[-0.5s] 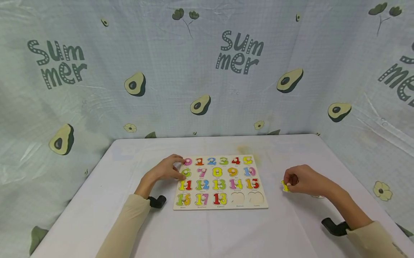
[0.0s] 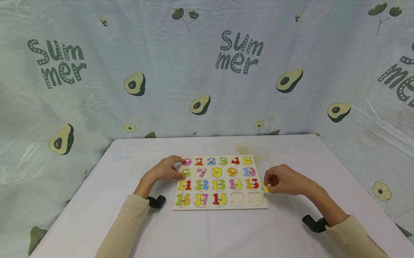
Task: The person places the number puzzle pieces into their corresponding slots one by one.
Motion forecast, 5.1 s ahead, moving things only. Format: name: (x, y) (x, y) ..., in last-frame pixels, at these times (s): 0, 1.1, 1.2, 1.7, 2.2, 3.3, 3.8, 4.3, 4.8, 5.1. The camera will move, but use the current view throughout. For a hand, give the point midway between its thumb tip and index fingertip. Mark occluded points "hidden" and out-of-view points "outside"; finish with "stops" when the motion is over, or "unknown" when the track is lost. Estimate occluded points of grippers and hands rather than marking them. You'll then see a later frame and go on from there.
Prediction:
yellow-green number 19 puzzle piece: (267, 188) (238, 198) stops
right hand: (265, 188) (237, 197) (237, 197) (234, 199) (233, 200) (236, 193) (259, 181) (285, 180) (306, 187) (310, 191)

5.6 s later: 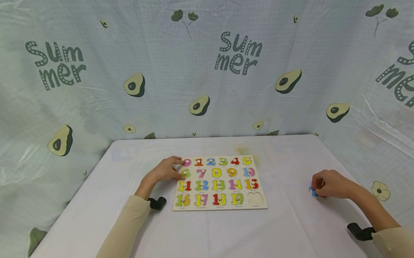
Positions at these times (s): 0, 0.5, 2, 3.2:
blue-pink number 20 puzzle piece: (315, 192) (302, 185) (255, 197) (254, 198)
right hand: (313, 193) (299, 186) (252, 197) (251, 200)

